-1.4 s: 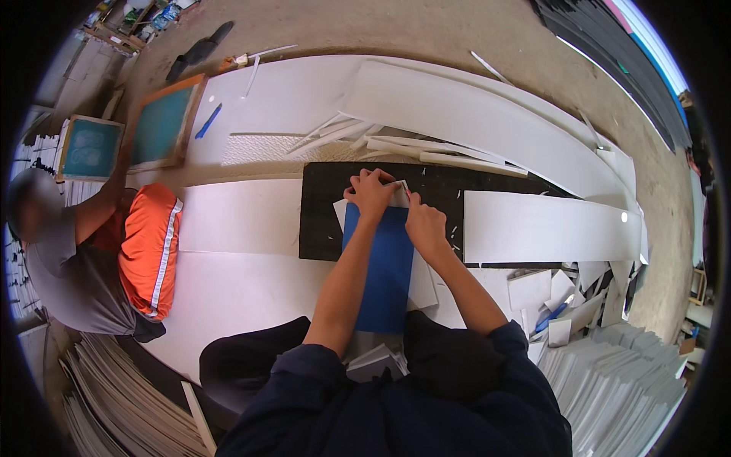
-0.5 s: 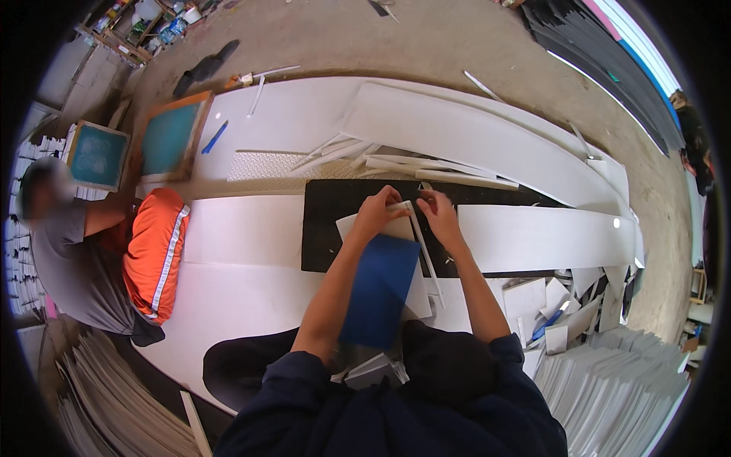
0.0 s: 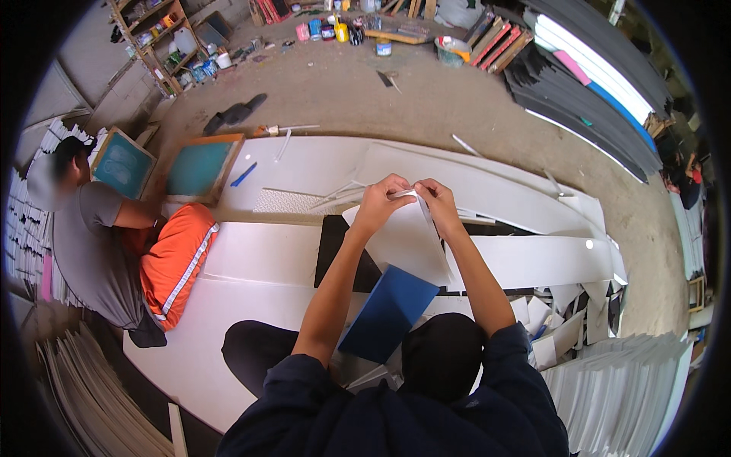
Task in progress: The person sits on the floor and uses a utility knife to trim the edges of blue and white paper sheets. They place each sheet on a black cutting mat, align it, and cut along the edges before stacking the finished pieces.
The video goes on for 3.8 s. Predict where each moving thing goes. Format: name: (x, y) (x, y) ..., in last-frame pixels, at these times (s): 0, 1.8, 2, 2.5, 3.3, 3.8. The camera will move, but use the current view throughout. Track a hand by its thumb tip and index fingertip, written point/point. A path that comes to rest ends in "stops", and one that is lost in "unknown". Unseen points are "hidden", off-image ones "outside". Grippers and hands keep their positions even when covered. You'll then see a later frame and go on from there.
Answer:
white rectangular sheet: (402, 240) (552, 272) (602, 427) outside outside outside
left hand: (413, 199)/(406, 190) (464, 169)/(466, 153) (589, 339)/(597, 310) outside outside/(523, 453) (576, 433)/(591, 415)
right hand: (416, 186)/(413, 188) (597, 314)/(600, 303) (597, 444)/(604, 432) outside outside outside/(581, 453)

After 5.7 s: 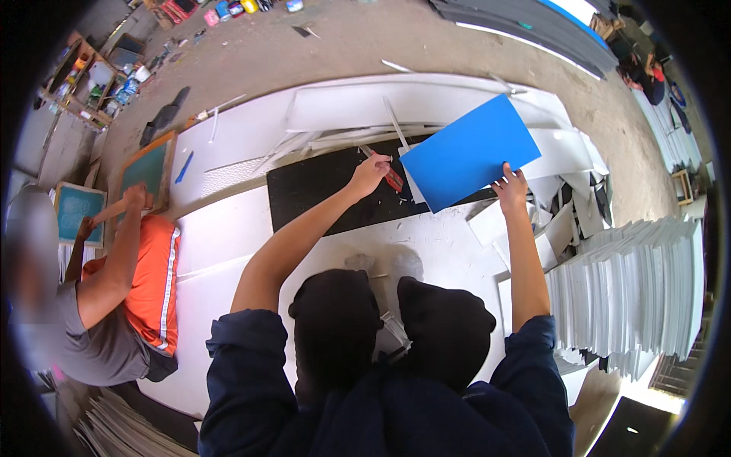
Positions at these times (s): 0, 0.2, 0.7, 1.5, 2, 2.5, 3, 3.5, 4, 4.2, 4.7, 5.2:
blue rectangular template sheet: (471, 153) (472, 176) (455, 171) (389, 178) stops
red utility knife: (385, 171) (374, 162) (374, 162) (314, 189) (311, 188) (397, 158) (458, 165) stops
thin white offcut strip: (396, 126) (396, 126) (400, 139) (329, 142) stops
left hand: (388, 169)/(388, 160) (402, 184)/(402, 173) (419, 190)/(398, 156) (318, 198)/(302, 180) (266, 226)/(258, 221) (291, 203)/(285, 195) (347, 199)/(339, 182) (347, 198)/(339, 177) (350, 200)/(341, 178) (350, 200)/(341, 179) (347, 202)/(339, 179) (336, 201)/(331, 181)
right hand: (507, 162)/(506, 164) (502, 186)/(503, 186) (488, 183)/(498, 189) (440, 202)/(444, 212) (327, 203)/(323, 183) (395, 168)/(393, 171) (446, 181)/(458, 180) (443, 179)/(457, 176) (445, 179)/(459, 176) (445, 179)/(461, 175) (449, 182)/(461, 177) (447, 179)/(453, 179)

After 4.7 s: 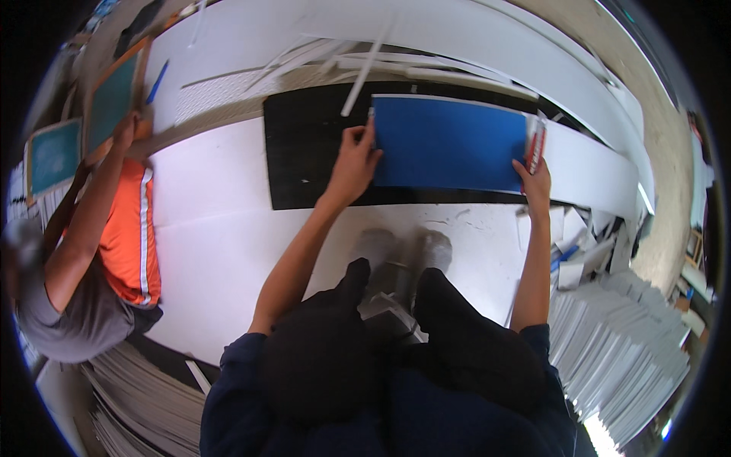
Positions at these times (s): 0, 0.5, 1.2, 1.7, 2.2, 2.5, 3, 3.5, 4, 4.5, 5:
blue rectangular template sheet: (450, 144) (449, 143) (456, 144) (454, 141) (447, 142) (447, 143) (446, 144) (452, 141) (415, 152) (410, 149) (418, 148)
red utility knife: (536, 145) (536, 140) (532, 139) (530, 139) (530, 140) (530, 141) (535, 144) (541, 145) (513, 149) (503, 143) (502, 141)
long white sheet: (554, 161) (554, 161) (554, 161) (554, 161) (554, 161) (554, 161) (554, 161) (557, 163) (532, 165) (519, 161) (519, 161)
left hand: (378, 153)/(374, 118) (363, 148)/(359, 117) (359, 147)/(357, 115) (443, 189)/(461, 142) (500, 193)/(506, 147) (500, 191)/(508, 147) (386, 166)/(365, 139) (393, 152)/(372, 131) (351, 154)/(335, 134) (396, 165)/(393, 127) (463, 170)/(475, 140)
right hand: (514, 160)/(528, 156) (514, 156)/(520, 156) (511, 155)/(519, 156) (510, 155)/(518, 157) (511, 155)/(519, 158) (507, 158)/(520, 158) (511, 160)/(523, 159) (518, 160)/(529, 158) (488, 168)/(504, 165) (472, 164)/(491, 161) (485, 158)/(490, 163)

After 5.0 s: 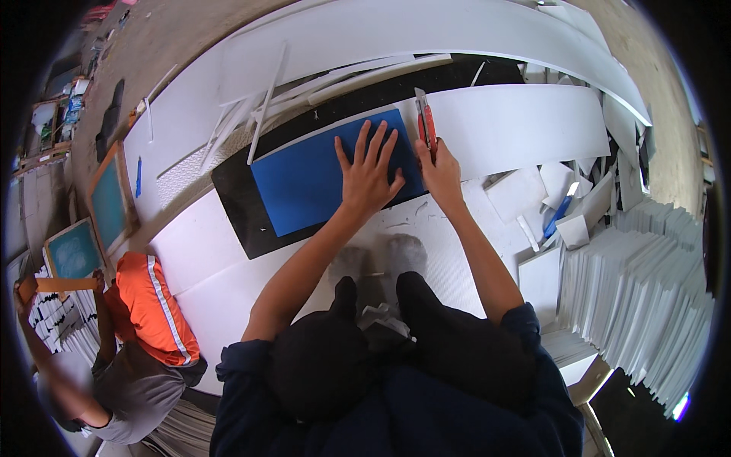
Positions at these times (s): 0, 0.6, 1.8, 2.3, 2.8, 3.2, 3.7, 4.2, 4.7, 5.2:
red utility knife: (426, 122) (408, 129) (424, 188) (425, 207) (428, 207) (409, 123) (407, 131) (425, 195) (425, 204) (426, 208)
left hand: (399, 168)/(395, 134) (399, 154)/(391, 121) stops
right hand: (416, 147)/(428, 149) (410, 151)/(419, 140) (425, 199)/(429, 194) (427, 221)/(431, 216) (430, 218)/(437, 212) (412, 137)/(419, 131) (407, 143)/(413, 138) (427, 209)/(431, 201) (427, 218)/(432, 212) (429, 221)/(433, 215)

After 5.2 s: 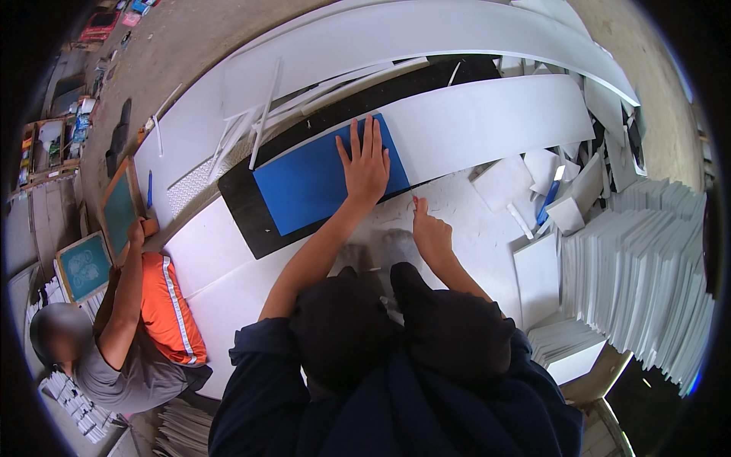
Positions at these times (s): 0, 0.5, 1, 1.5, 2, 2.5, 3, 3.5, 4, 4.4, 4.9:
red utility knife: (416, 202) (397, 121) (388, 117) (410, 176) (415, 197) (415, 201) (429, 187) (390, 121) (391, 121) (415, 188) (416, 200)
right hand: (419, 215)/(423, 209) (400, 134)/(407, 127) (389, 127)/(396, 123) (413, 187)/(416, 181) (418, 211)/(422, 204) (420, 215)/(422, 208) (426, 196)/(434, 188) (391, 131)/(399, 129) (390, 130)/(397, 128) (417, 200)/(422, 193) (419, 213)/(422, 204)

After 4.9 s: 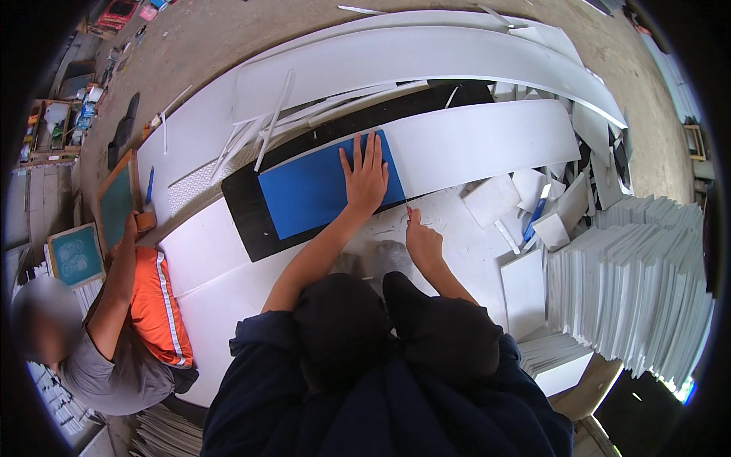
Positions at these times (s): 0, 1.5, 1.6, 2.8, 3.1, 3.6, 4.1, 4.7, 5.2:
blue rectangular template sheet: (330, 184) (329, 185) (330, 186) (331, 184) (330, 183) (328, 188) (325, 195) (315, 191) (298, 185)
red utility knife: (410, 214) (390, 138) (391, 138) (420, 224) (430, 184) (409, 165) (421, 154) (411, 142) (409, 135)
long white sheet: (437, 150) (437, 150) (437, 150) (437, 150) (437, 150) (437, 150) (483, 146) (488, 142) (492, 137)
white rectangular sheet: hidden hidden hidden hidden hidden hidden (316, 159) (295, 159) (279, 155)
left hand: (385, 164)/(377, 138) (387, 167)/(379, 140) (387, 167)/(379, 140) (384, 165)/(377, 139) (349, 165)/(336, 140) (273, 186)/(262, 196) (267, 200)/(257, 198) (256, 217)/(250, 219) (244, 210)/(235, 211)
right hand: (412, 226)/(415, 218) (390, 144)/(397, 144) (390, 143)/(396, 143) (418, 228)/(423, 225) (425, 179)/(426, 183) (405, 160)/(409, 165) (416, 151)/(419, 158) (407, 137)/(411, 143) (403, 132)/(404, 135)

